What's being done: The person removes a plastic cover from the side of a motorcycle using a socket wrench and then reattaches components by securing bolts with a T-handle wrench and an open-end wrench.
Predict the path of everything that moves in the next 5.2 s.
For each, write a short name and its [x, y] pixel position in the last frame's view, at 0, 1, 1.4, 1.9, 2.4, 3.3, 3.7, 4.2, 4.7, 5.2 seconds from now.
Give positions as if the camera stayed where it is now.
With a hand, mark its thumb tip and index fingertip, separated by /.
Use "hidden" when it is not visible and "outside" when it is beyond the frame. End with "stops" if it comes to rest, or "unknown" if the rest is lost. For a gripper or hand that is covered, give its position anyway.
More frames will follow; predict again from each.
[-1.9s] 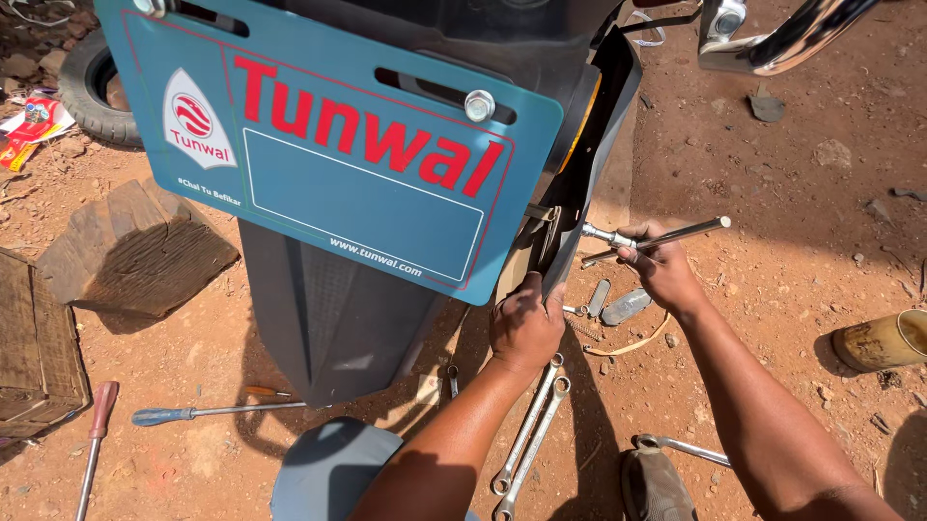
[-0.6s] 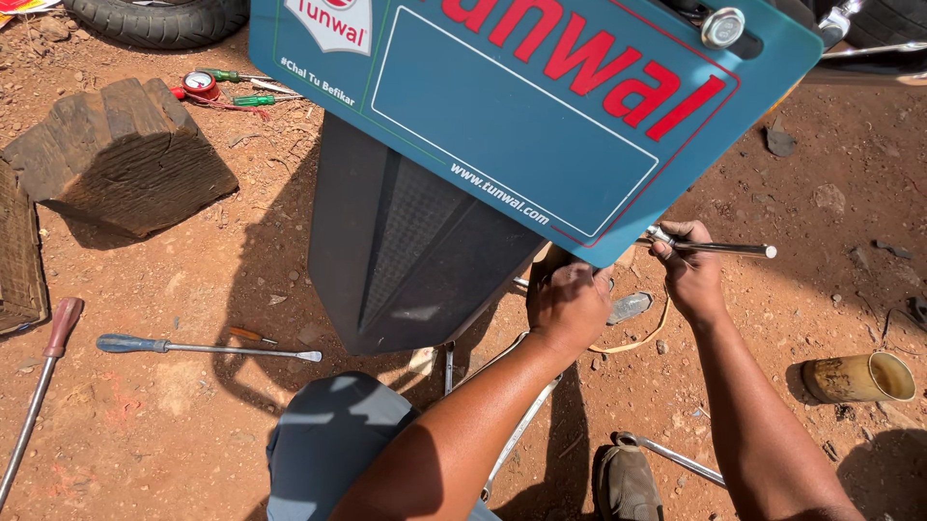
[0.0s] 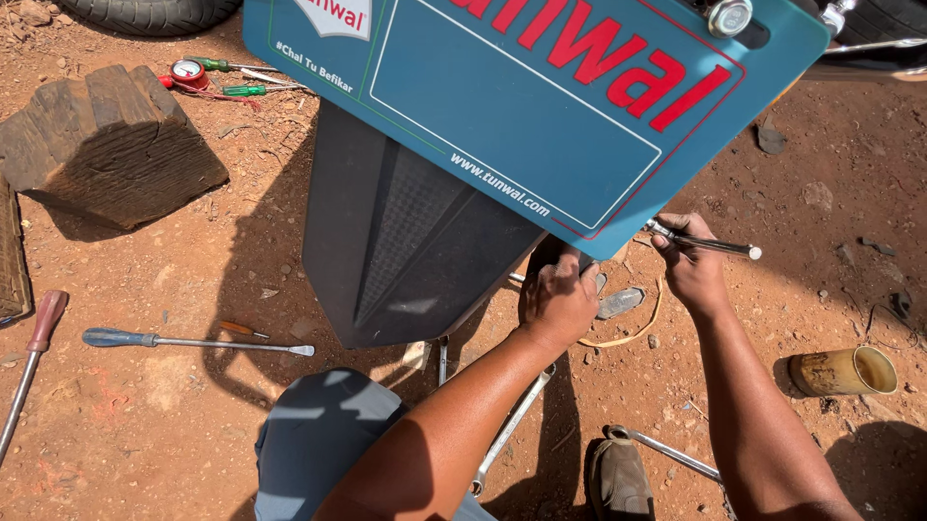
T-handle socket wrench: [674, 236] [666, 252] [665, 232] [675, 226] [673, 228] [673, 233] [676, 226] [678, 221] stops
dark grey plastic swingarm cover: [584, 262] [605, 236] [614, 234] [607, 234] [606, 229] [603, 232] [609, 234] [607, 238] [605, 232] [608, 226]
left hand: [592, 269]/[576, 265] [591, 274]/[579, 248] [604, 271]/[590, 246] [596, 265]/[570, 223] [595, 270]/[568, 229] [597, 259]/[571, 211] [607, 263]/[576, 236] [606, 259]/[576, 229] [601, 256]/[571, 218] [596, 256]/[573, 216]
right hand: [653, 236]/[658, 228] [673, 206]/[678, 205] [670, 210]/[679, 198] [687, 201]/[674, 200] [667, 226]/[650, 212] [677, 236]/[657, 217] [692, 195]/[668, 221] [697, 211]/[668, 207] [669, 228]/[669, 207] [695, 192]/[675, 207]

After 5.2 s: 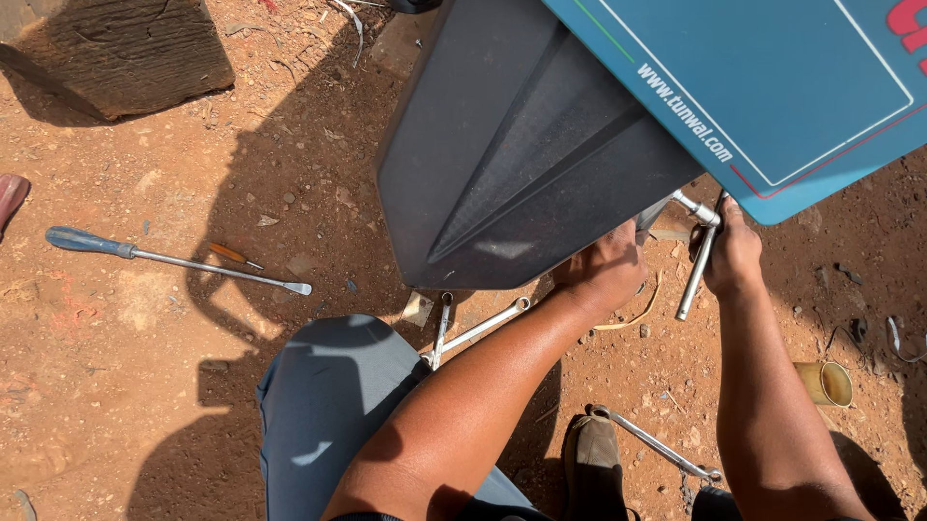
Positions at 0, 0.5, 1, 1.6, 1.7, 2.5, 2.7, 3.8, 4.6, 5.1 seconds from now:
T-handle socket wrench: [713, 220] [715, 227] [699, 221] [705, 223] [700, 224] [668, 224] [685, 226] [687, 226] [668, 247] [688, 229]
dark grey plastic swingarm cover: [650, 214] [649, 219] [648, 218] [653, 208] [654, 204] [648, 167] [636, 153] [648, 144] [651, 152] [649, 152]
left hand: [632, 243]/[616, 199] [635, 244]/[619, 206] [635, 249]/[617, 212] [639, 246]/[627, 190] [638, 241]/[624, 197] [599, 233]/[570, 229] [592, 226]/[563, 212] [593, 219]/[558, 221] [604, 216]/[568, 211] [603, 215]/[565, 212]
right hand: [734, 196]/[709, 208] [704, 243]/[717, 188] [725, 214]/[709, 207] [712, 213]/[696, 210] [714, 209]/[693, 212] [669, 223]/[691, 164] [659, 211]/[690, 157] [644, 240]/[654, 210] [642, 229]/[618, 251] [645, 236]/[637, 235]

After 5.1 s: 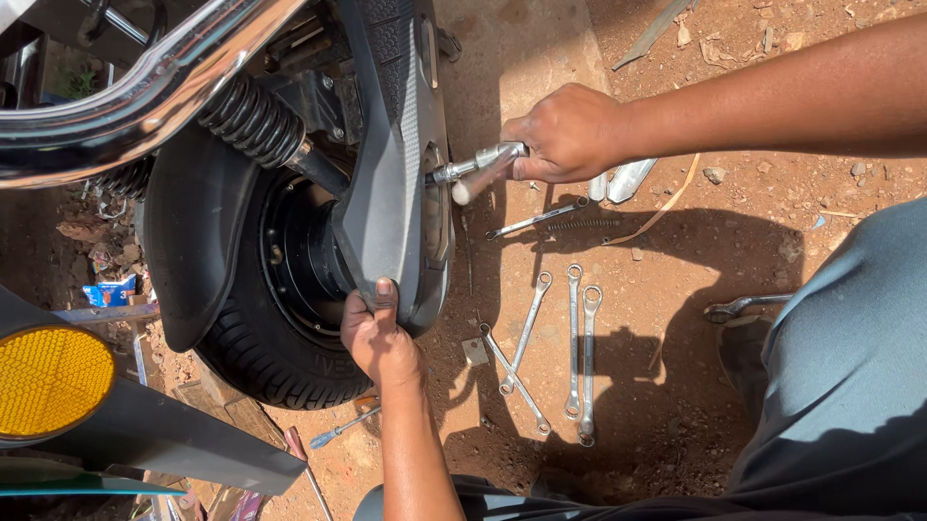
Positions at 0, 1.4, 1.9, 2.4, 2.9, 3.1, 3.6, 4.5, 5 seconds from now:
T-handle socket wrench: [510, 152] [701, 240] stops
dark grey plastic swingarm cover: [394, 159] [397, 163] [393, 175] [394, 184] [389, 187] [388, 183] [391, 183] stops
left hand: [386, 282]/[390, 281] [396, 277]/[403, 287] [401, 272]/[407, 280] [400, 264]/[405, 280] [402, 267]/[409, 272] [402, 268]/[410, 274] [406, 267]/[411, 276] [408, 270]/[404, 269] [406, 271]/[401, 269]
right hand: [507, 180]/[527, 160] [465, 187]/[452, 165] [441, 174]/[438, 167] [440, 170]/[435, 156] [448, 170]/[439, 163] stops

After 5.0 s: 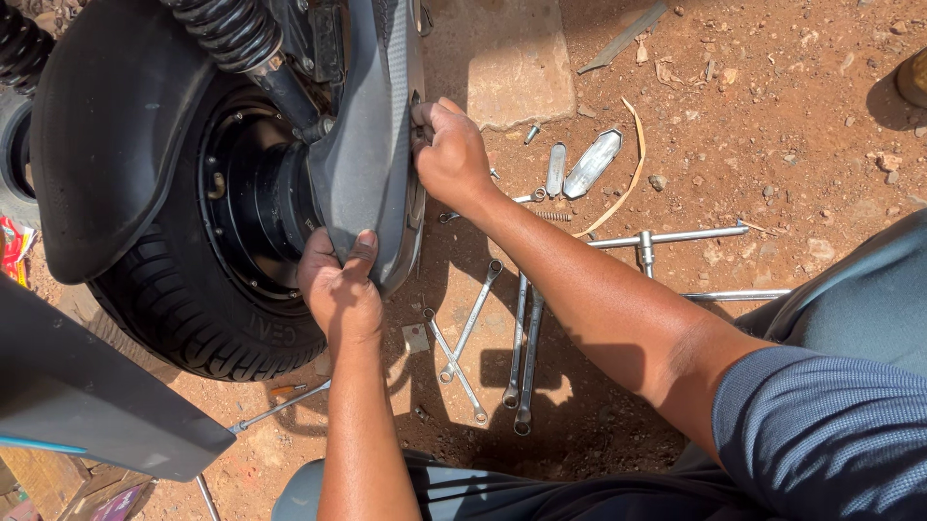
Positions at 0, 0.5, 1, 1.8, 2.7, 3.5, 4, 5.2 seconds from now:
dark grey plastic swingarm cover: [374, 127] [373, 124] [373, 124] [374, 124] [407, 133] [434, 174] [436, 163] [382, 112]
left hand: [372, 230]/[365, 228] [374, 227]/[370, 231] [375, 228]/[369, 230] [378, 223]/[372, 229] [436, 181]/[419, 163] [420, 178]/[426, 158] [433, 182]/[432, 155] [378, 264]/[359, 243]
right hand: [420, 142]/[411, 123] [416, 140]/[413, 121] [421, 138]/[412, 128] [417, 138]/[413, 124] [434, 71]/[429, 55] [463, 56]/[466, 58] [459, 63]/[460, 75] [486, 166]/[484, 162]

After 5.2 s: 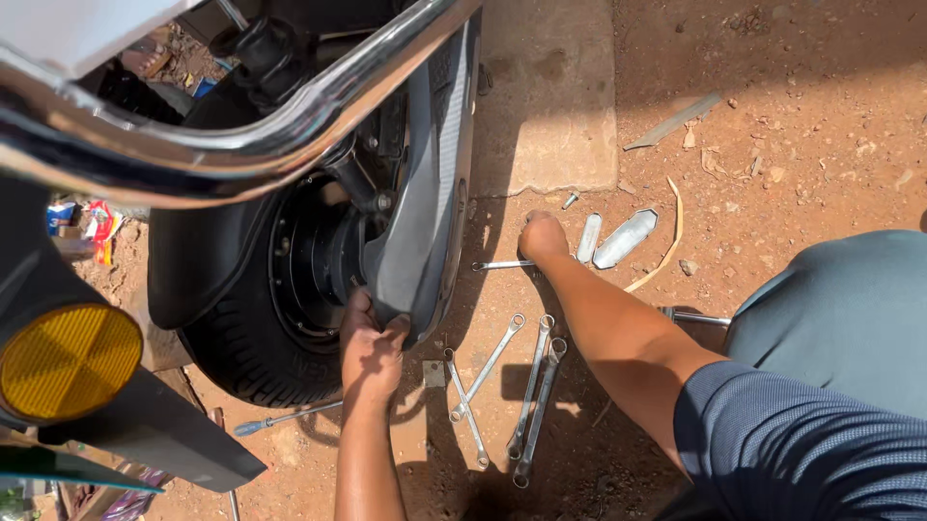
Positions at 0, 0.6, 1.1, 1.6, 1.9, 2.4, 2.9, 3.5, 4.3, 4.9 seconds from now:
dark grey plastic swingarm cover: [432, 181] [349, 207] [336, 193] [305, 194] [307, 179] [302, 182] [357, 171] [438, 185] [450, 168] [460, 166]
small silver bolt: hidden [479, 73] [461, 77] [442, 88] [440, 72] [424, 88] hidden hidden hidden hidden
left hand: [409, 317]/[395, 294] [349, 368]/[349, 346] [332, 379]/[333, 344] [303, 378]/[304, 361] [314, 374]/[313, 344] [308, 380]/[313, 356] [338, 308]/[324, 295] [435, 254]/[407, 213] [471, 221]/[465, 202] [477, 199]/[484, 195]
right hand: [525, 221]/[524, 216] [464, 92]/[458, 80] [440, 101]/[445, 85] [423, 106]/[427, 93] [423, 92]/[423, 81] [417, 108]/[410, 92] [430, 104]/[423, 90] [478, 89]/[469, 81] [488, 76]/[466, 65] [502, 61]/[491, 65]

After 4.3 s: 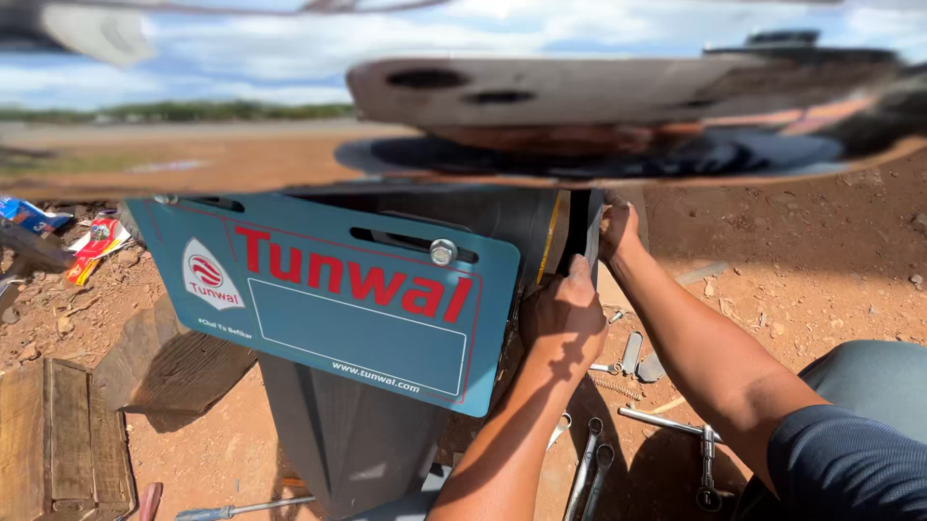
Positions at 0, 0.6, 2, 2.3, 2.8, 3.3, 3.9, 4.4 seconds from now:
dark grey plastic swingarm cover: [589, 239] [601, 238] [613, 205] [611, 211] [613, 212] [607, 223] stops
left hand: [605, 282]/[587, 271] [619, 264]/[607, 268] [596, 259]/[588, 280] [593, 254]/[586, 279] [591, 262]/[580, 282] [595, 273]/[579, 269] [602, 282]/[584, 261] [604, 284]/[584, 265]

